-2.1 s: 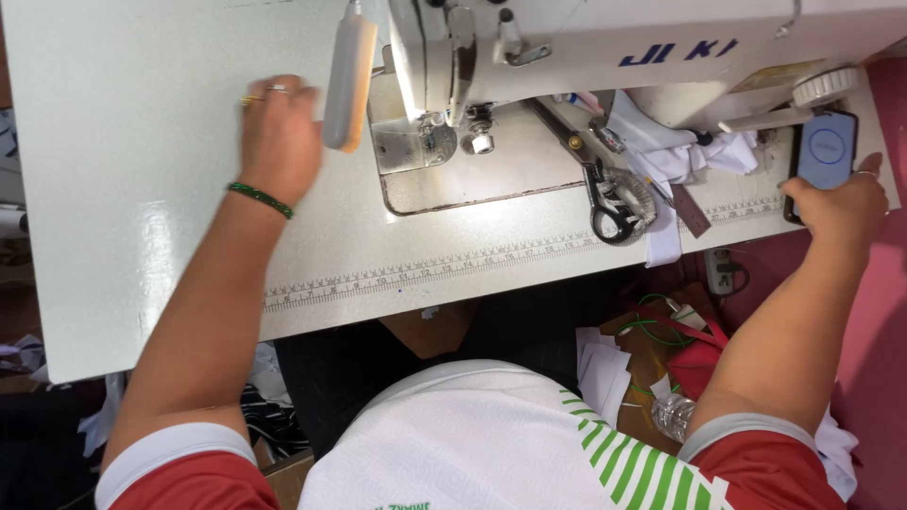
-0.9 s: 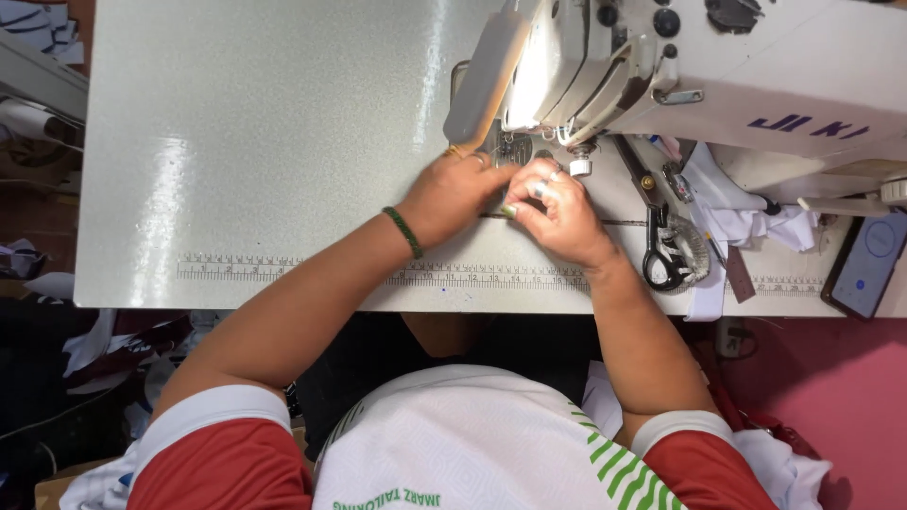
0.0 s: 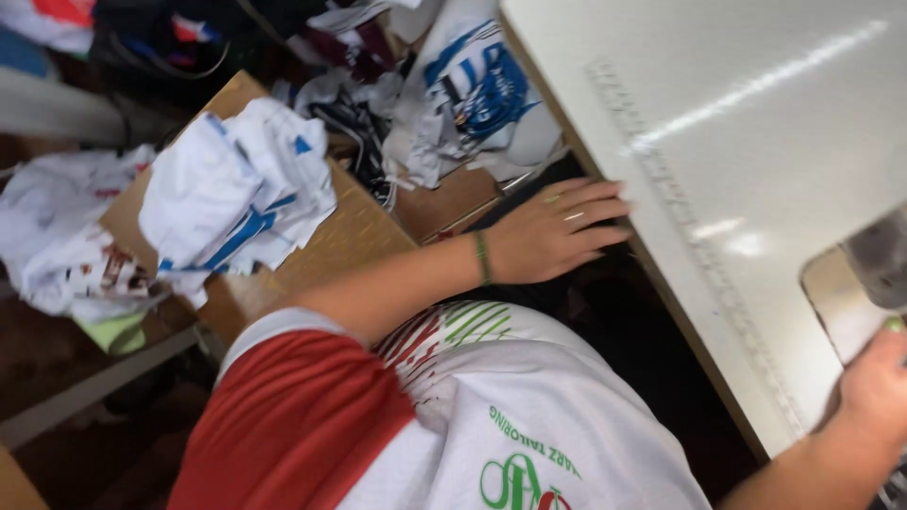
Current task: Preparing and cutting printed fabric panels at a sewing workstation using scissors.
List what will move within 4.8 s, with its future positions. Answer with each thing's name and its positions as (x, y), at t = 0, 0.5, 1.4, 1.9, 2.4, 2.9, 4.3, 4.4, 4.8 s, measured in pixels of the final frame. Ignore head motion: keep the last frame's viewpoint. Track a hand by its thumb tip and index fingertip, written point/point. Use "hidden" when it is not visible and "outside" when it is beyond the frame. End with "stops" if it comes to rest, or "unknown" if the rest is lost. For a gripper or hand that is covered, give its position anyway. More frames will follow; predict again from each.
white and blue ROBOTICS fabric panel: (213, 184) (176, 160) (39, 166) (782, 243) outside outside (807, 140) (828, 145) (854, 168)
small pale blue fabric pieces: hidden hidden hidden hidden hidden hidden (813, 197) (835, 196) (901, 216)
left hand: (600, 249)/(621, 236) (185, 154)/(166, 129) (208, 197)/(227, 177) (788, 173)/(844, 91) (807, 251)/(816, 230) (778, 137)/(812, 112) (820, 64)/(829, 58) (825, 48)/(820, 61) (899, 92)/(901, 102)

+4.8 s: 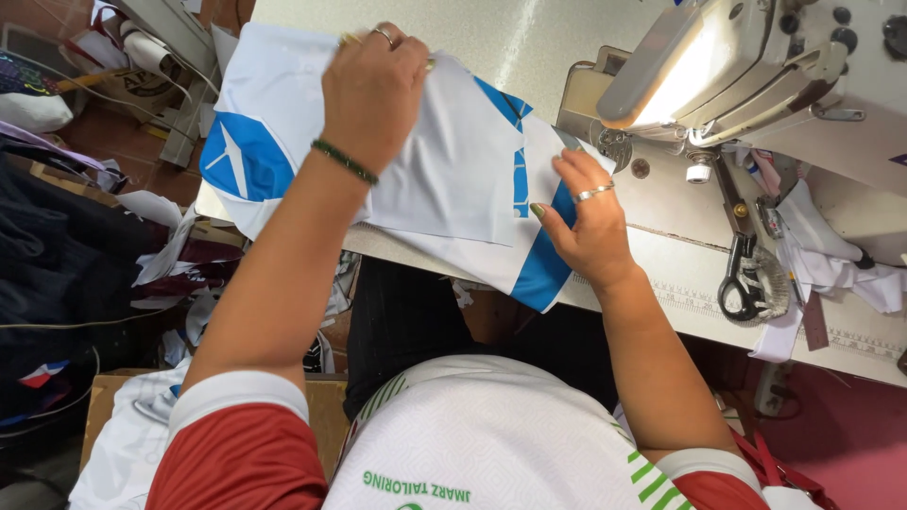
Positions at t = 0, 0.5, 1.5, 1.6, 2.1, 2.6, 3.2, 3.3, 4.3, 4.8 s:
white and blue ROBOTICS fabric panel: (383, 170) (410, 165) (422, 131) (435, 123) (413, 132) (444, 138) (453, 131) (452, 129) hidden hidden
small pale blue fabric pieces: (451, 156) (717, 285) (735, 248) stops
left hand: (418, 69)/(424, 74) (395, 197)/(370, 138) (299, 27)/(305, 4) (295, 28)/outside (316, 57)/outside (429, 104)/(409, 39) (429, 183)/(430, 181) (397, 157)/(401, 158) unknown
right hand: (536, 207)/(556, 162) (717, 230)/(709, 219) (558, 143)/(558, 145) (573, 161)/(571, 161) (426, 292)/(426, 274) (490, 201)/(491, 164) (494, 192)/(503, 198) (493, 191)/(499, 186) unknown

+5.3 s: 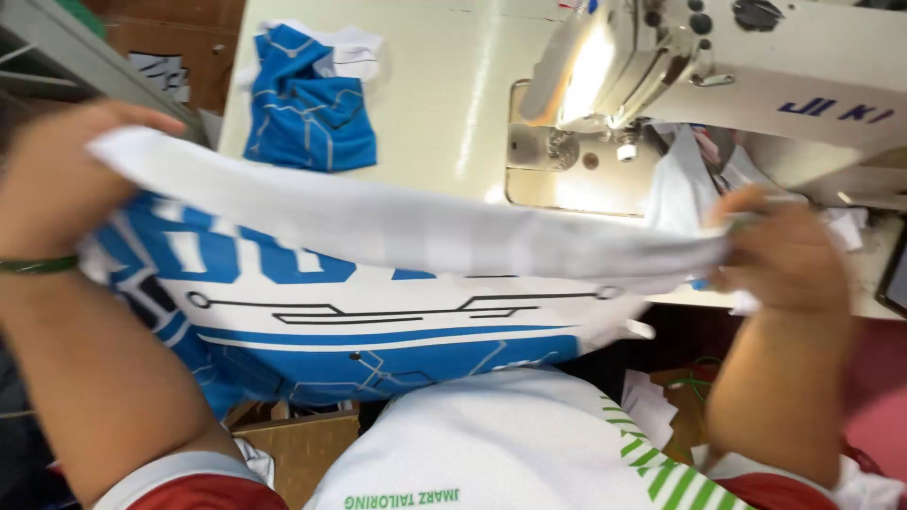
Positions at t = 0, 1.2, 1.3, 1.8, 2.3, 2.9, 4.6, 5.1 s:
white and blue ROBOTICS fabric panel: (404, 276) (454, 247) (429, 246) (404, 253) (418, 242) (397, 192) (408, 190) (406, 103)
blue circuit-pattern fabric panel: (312, 102) hidden hidden (408, 402) (415, 370) stops
right hand: (711, 243)/(712, 229) (553, 197)/(548, 176) (554, 197)/(548, 176) (561, 196)/(554, 173) (567, 205)/(572, 179) (579, 235)/(578, 224) unknown

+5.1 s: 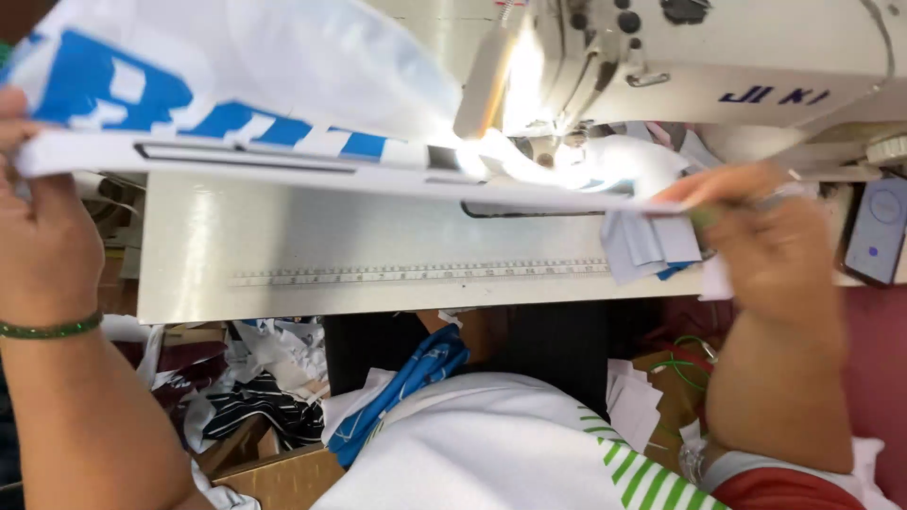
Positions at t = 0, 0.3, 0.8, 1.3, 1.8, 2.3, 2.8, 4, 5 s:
white and blue ROBOTICS fabric panel: (326, 127) (364, 192) (365, 209) (360, 213) (364, 212) (371, 216) (374, 218) (375, 215) (425, 241)
right hand: (696, 206)/(689, 202) (574, 282)/(560, 283) (558, 206)/(547, 204) (562, 197)/(554, 191) (577, 206)/(580, 205) (577, 186)/(579, 163) (570, 175)/(584, 178) (583, 196)/(611, 194) (624, 252)/(619, 226)

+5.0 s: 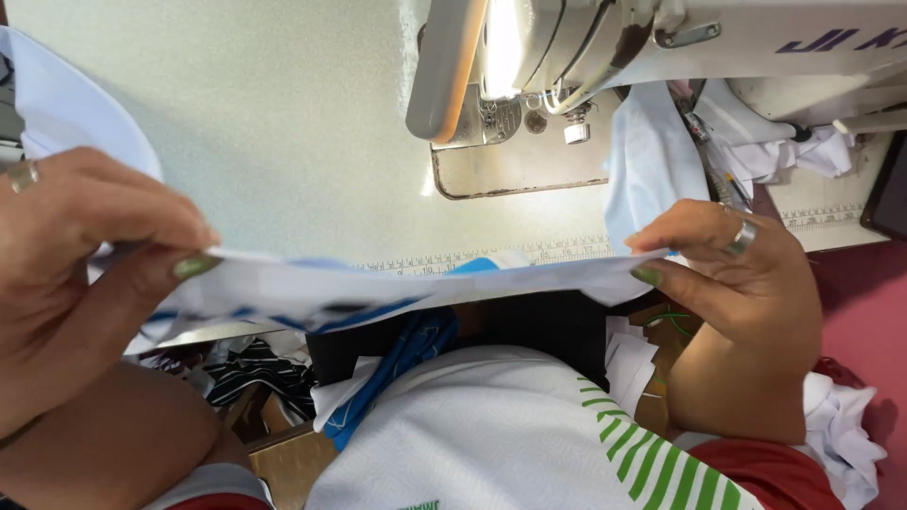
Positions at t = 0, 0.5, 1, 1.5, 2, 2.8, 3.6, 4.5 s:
white and blue ROBOTICS fabric panel: (383, 288) (323, 247) (324, 223) (321, 195) (301, 204) (289, 193) (314, 180) (295, 189)
left hand: (200, 225)/(218, 220) (302, 128)/(315, 132) (324, 87)/(331, 91) (336, 60)/(340, 57) (91, 127)/(85, 116) (59, 78)/(31, 93) (74, 56)/(34, 70) (58, 279)/(45, 284)
right hand: (633, 265)/(629, 236) (560, 179)/(571, 178) (584, 93)/(583, 110) (439, 188)/(436, 183) (347, 134)/(330, 78) (345, 130)/(332, 74) (348, 124)/(344, 61) (351, 119)/(350, 60)

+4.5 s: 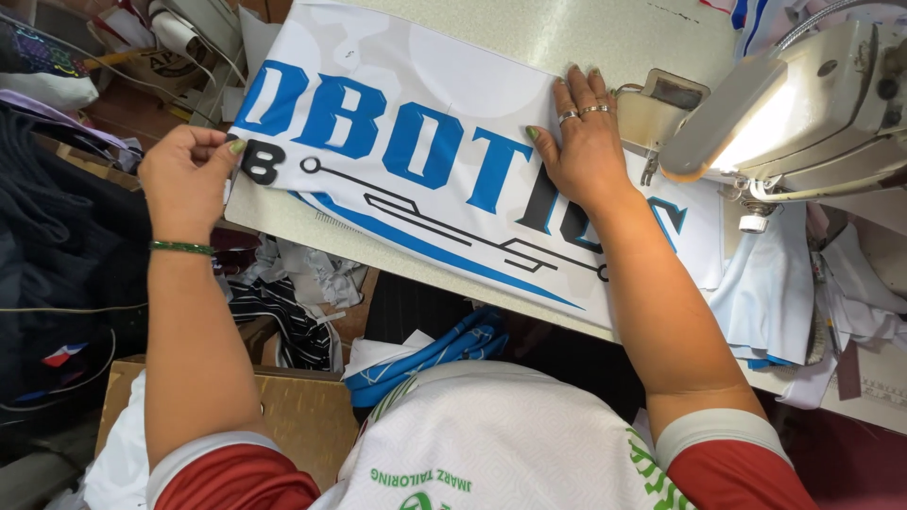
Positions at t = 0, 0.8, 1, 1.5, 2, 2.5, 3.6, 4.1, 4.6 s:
white and blue ROBOTICS fabric panel: (461, 163) (471, 163) (470, 171) (472, 170) (490, 181) (480, 179) (480, 161) (468, 161) (465, 156)
left hand: (240, 148)/(229, 147) (521, 99)/(529, 79) (541, 76)/(547, 66) (541, 65)/(536, 68) (545, 118)/(554, 85) (493, 235)/(467, 156) (444, 190)/(414, 111) (447, 187)/(414, 105) (463, 206)/(420, 130)
right hand: (534, 128)/(560, 82) (509, 235)/(525, 186) (477, 326)/(494, 259) (665, 229)/(702, 194) (670, 247)/(709, 205) (625, 274)/(680, 226) (618, 251)/(672, 202) stops

